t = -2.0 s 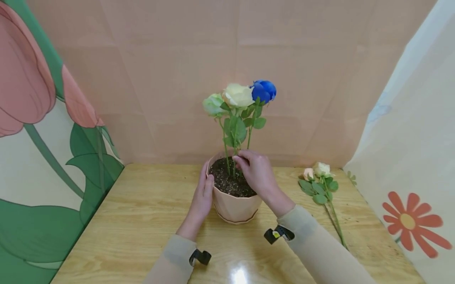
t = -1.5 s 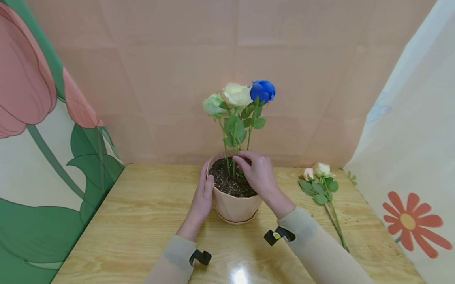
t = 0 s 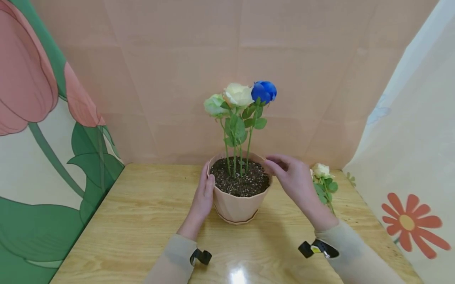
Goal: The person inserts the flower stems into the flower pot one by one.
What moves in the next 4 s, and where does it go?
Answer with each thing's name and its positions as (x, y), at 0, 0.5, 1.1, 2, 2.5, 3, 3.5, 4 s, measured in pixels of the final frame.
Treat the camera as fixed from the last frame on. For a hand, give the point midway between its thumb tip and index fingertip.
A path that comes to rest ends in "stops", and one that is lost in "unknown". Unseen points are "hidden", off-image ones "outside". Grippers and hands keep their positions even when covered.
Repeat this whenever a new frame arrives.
right hand: (273, 161) (293, 162) (316, 168) (341, 181) (348, 190) (348, 198) (348, 202) (345, 204)

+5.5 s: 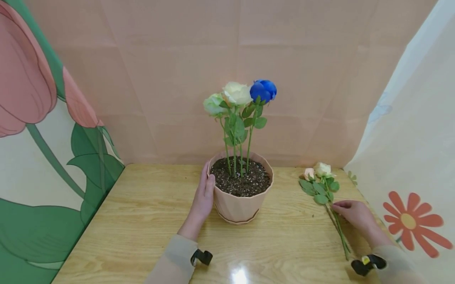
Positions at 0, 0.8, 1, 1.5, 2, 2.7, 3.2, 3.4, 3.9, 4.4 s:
large cream rose with pink center: (328, 194) (330, 195) (332, 194) (337, 182) (337, 162) (334, 131) (322, 109) (317, 101) (291, 103) (271, 111)
right hand: (342, 206) (343, 206) (344, 205) (345, 194) (337, 182) (332, 155) (314, 139) (307, 135) (284, 133) (272, 137)

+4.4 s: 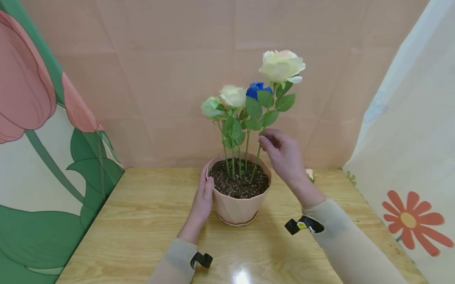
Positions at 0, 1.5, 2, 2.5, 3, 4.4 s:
large cream rose with pink center: (267, 113) (252, 123) stops
right hand: (269, 138) (261, 149) (259, 151) (257, 151) (259, 152) (279, 155)

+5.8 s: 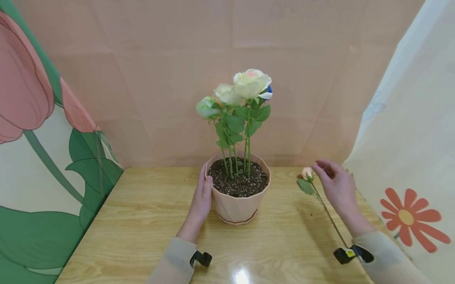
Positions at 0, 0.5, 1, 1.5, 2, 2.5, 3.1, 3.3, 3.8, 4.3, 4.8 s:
right hand: (323, 164) (330, 170) (333, 178) (335, 188) (336, 196) (335, 201) (333, 202) (332, 203) stops

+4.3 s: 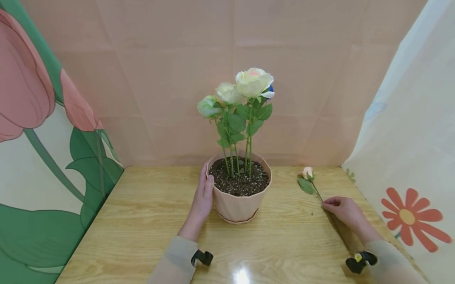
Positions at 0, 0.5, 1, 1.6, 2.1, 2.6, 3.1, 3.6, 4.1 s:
small peach rose: (323, 203) (323, 203) (325, 200) (322, 182) (318, 164) (318, 146) (311, 127) (283, 119) (259, 134)
right hand: (333, 204) (332, 205) (335, 203) (329, 187) (324, 175) (319, 164) (307, 150) (279, 144) (261, 151)

